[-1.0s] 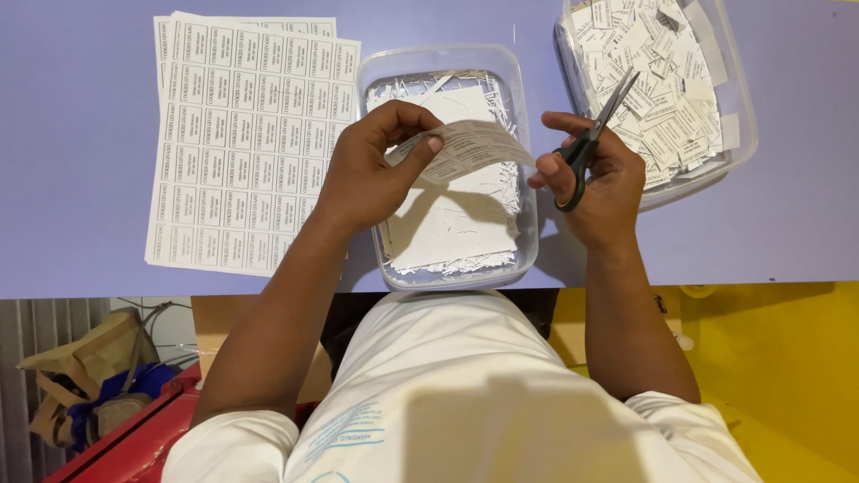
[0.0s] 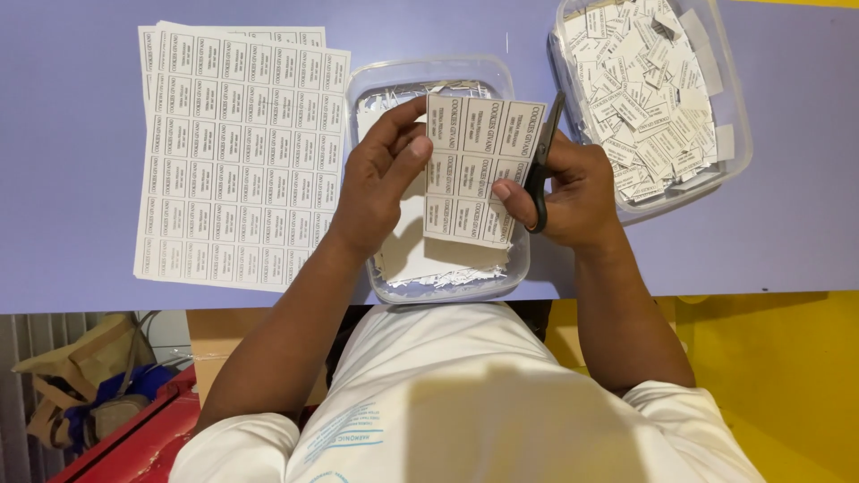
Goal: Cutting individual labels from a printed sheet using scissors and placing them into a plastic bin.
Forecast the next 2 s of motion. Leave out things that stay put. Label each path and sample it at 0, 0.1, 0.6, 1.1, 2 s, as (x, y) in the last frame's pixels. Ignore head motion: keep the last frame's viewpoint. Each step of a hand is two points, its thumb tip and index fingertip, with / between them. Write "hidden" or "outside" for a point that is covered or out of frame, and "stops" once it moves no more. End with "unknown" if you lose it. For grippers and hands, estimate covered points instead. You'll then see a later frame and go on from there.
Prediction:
black-handled scissors: (541, 161) (530, 171) (552, 146) (541, 161) (460, 243)
small printed label sheet: (479, 169) (470, 185) (486, 163) (446, 138) (396, 94)
left hand: (424, 141)/(433, 99) (411, 136)/(435, 90) (442, 178)/(437, 183) (450, 172)/(449, 151) (366, 109)/(370, 59)
right hand: (487, 187)/(503, 180) (485, 197)/(502, 189) (510, 170)/(525, 174) (497, 196)/(516, 184) (426, 282)/(441, 249)

